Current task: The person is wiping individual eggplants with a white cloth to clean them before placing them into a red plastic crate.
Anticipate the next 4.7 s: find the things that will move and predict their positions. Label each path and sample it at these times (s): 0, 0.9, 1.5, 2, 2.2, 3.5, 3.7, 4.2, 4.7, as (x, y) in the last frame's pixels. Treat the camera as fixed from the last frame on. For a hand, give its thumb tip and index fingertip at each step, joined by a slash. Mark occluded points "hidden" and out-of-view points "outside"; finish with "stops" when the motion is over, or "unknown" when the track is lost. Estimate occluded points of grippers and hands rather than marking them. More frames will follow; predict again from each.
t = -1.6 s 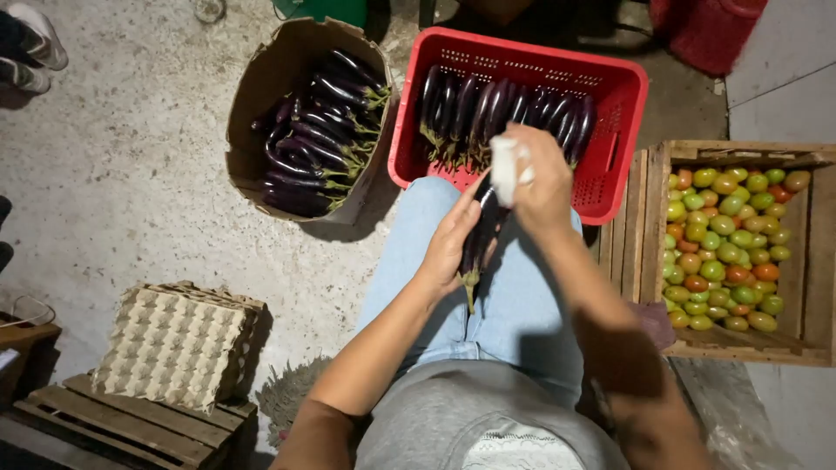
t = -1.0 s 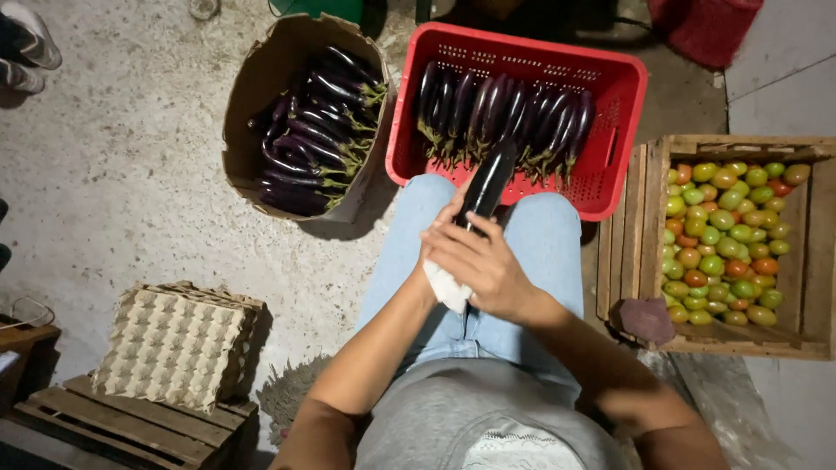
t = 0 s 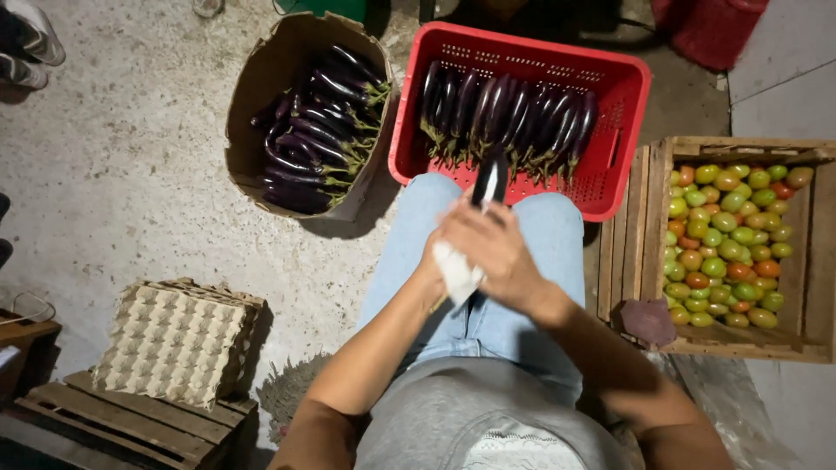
white cloth: (456, 272) (442, 288) (475, 203) (515, 163) (502, 206) (454, 259) (458, 252) (507, 172) (506, 198)
dark purple eggplant: (486, 202) (482, 203) (474, 244) (482, 227) (471, 231) (480, 210) (482, 209) (474, 228) (469, 213)
left hand: (465, 206)/(482, 205) (472, 201)/(485, 192) (473, 208)/(477, 177) (481, 216)/(494, 186) (466, 207)/(478, 191) (468, 199)/(485, 196) (468, 205)/(480, 202) (476, 205)/(493, 206) (457, 188)/(485, 195)
right hand: (455, 257)/(436, 235) (434, 277)/(431, 250) (488, 172)/(470, 152) (534, 140)/(514, 127) (503, 186)/(505, 169) (456, 247)/(455, 238) (462, 232)/(456, 222) (514, 155)/(512, 153) (498, 191)/(506, 164)

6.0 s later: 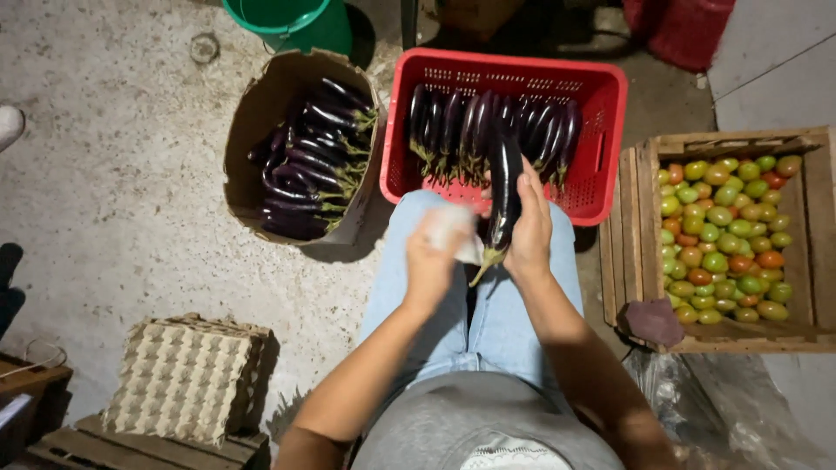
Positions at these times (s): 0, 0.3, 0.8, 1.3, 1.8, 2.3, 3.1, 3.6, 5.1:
white cloth: (455, 232) (489, 232) (481, 192) (436, 138) (479, 192) (437, 218) (447, 226) (425, 194) (482, 234)
dark purple eggplant: (504, 189) (494, 186) (487, 230) (482, 231) (490, 243) (493, 202) (458, 217) (484, 235) (479, 190)
left hand: (472, 230)/(464, 216) (501, 243)/(492, 234) (491, 189)/(476, 193) (442, 142)/(432, 142) (495, 217)/(491, 209) (438, 209)/(425, 195) (430, 204)/(446, 205) (395, 190)/(409, 183) (489, 291)/(516, 253)
right hand: (524, 178)/(514, 155) (510, 187)/(507, 158) (506, 206)/(509, 173) (498, 227)/(485, 197) (506, 216)/(493, 202) (507, 190)/(497, 168) (451, 231)/(464, 190) (480, 250)/(485, 210) (495, 199)/(488, 204)

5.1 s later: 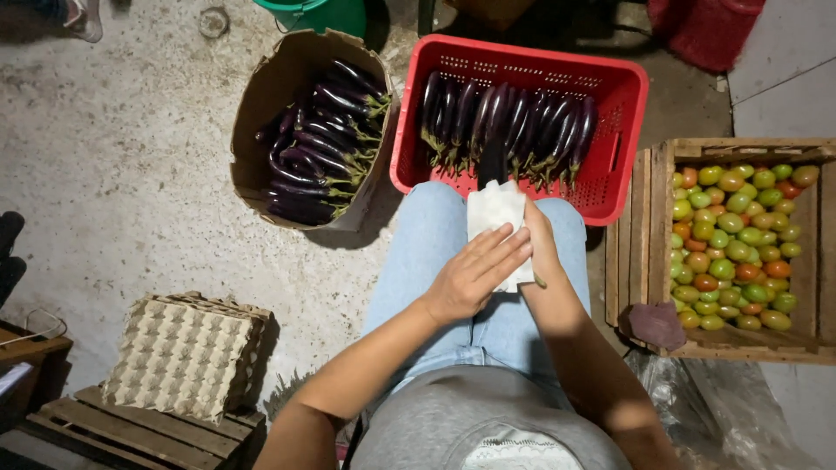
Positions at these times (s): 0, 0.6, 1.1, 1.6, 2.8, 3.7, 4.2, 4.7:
white cloth: (498, 228) (488, 222) (467, 215) (460, 192) (451, 157) (504, 188) (460, 223) (456, 217)
dark purple eggplant: (494, 183) (514, 176) (502, 194) (487, 175) (486, 222) (518, 178) (486, 184) (464, 191)
left hand: (503, 286)/(532, 249) (516, 231)/(483, 184) (462, 210)/(475, 193) (467, 198)/(481, 185) (436, 146)/(451, 137) (485, 228)/(498, 174) (451, 218)/(449, 201) (462, 213)/(468, 201)
right hand: (511, 193)/(502, 197) (511, 182)/(526, 159) (517, 184)/(528, 155) (482, 202)/(509, 161) (494, 240)/(489, 199) (535, 172)/(512, 167) (475, 186)/(491, 153) (455, 215)/(479, 171)

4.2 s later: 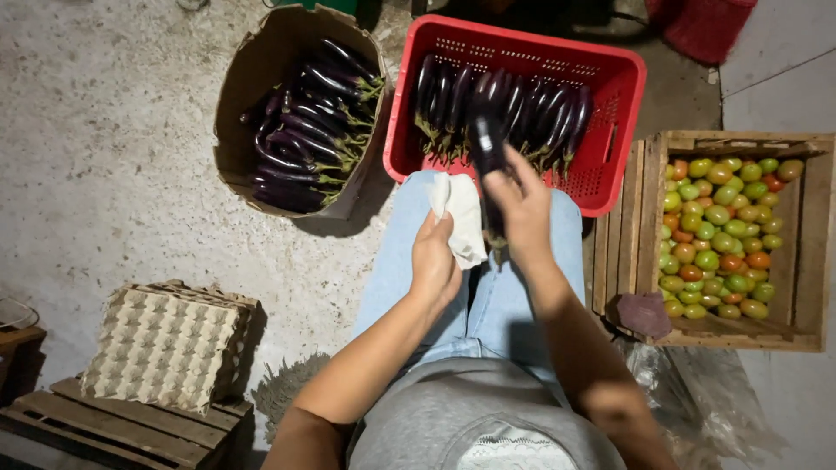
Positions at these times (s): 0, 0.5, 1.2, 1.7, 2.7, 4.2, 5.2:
white cloth: (458, 215) (453, 209) (449, 163) (499, 164) (478, 108) (520, 53) (439, 129)
dark purple eggplant: (490, 176) (468, 183) (491, 227) (511, 176) (593, 123) (578, 115) (578, 115)
left hand: (450, 211)/(448, 192) (460, 205)/(466, 192) (447, 162)/(460, 141) (481, 190)/(489, 150) (478, 106)/(466, 102) (520, 61)/(504, 46) (339, 154)/(322, 152)
right hand: (479, 179)/(495, 144) (456, 208)/(482, 162) (516, 228)/(486, 219) (515, 186)/(505, 166) (610, 113)/(589, 113) (544, 43)/(536, 48) (435, 118)/(437, 108)

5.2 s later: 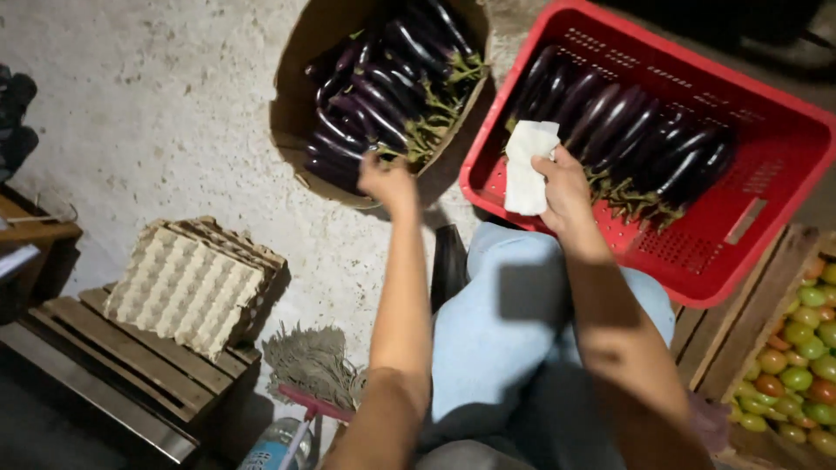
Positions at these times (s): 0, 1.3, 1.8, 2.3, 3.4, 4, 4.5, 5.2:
white cloth: (529, 166) (503, 148) (506, 380) (627, 464) outside outside outside outside
purple eggplant: hidden (361, 140) (547, 270) (582, 431) (541, 454) (551, 419) outside (551, 394)
left hand: (401, 156)/(381, 148) (360, 142)/(336, 133) (523, 263)/(544, 238) (581, 412)/(603, 376) (550, 437)/(571, 394) (536, 416)/(555, 393) (552, 468)/(586, 428) (536, 395)/(563, 374)
right hand: (530, 153)/(535, 137) (495, 137)/(498, 136) (512, 365)/(498, 361) (636, 448)/(636, 452) outside outside outside/(600, 462) outside

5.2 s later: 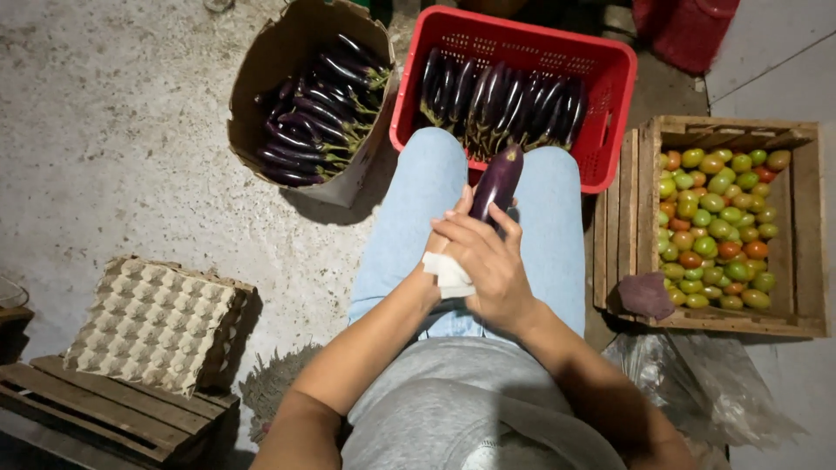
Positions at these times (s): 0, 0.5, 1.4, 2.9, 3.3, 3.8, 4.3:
white cloth: (448, 274) (525, 158) (500, 178) (534, 152) (500, 207) (497, 200) (494, 194)
purple eggplant: (491, 198) (493, 223) (483, 231) (491, 221) (478, 201) (483, 195) (510, 177)
left hand: (478, 195)/(496, 185) (498, 213)/(504, 180) (484, 198)/(496, 178) (477, 197)/(506, 217) (463, 177)/(496, 190) (472, 183)/(489, 160) (497, 205)/(493, 175)
right hand: (429, 277)/(437, 250) (531, 178)/(520, 137) (495, 163)/(494, 157) (534, 131)/(515, 135) (488, 171)/(478, 162) (480, 202)/(510, 170) (529, 176)/(514, 152)

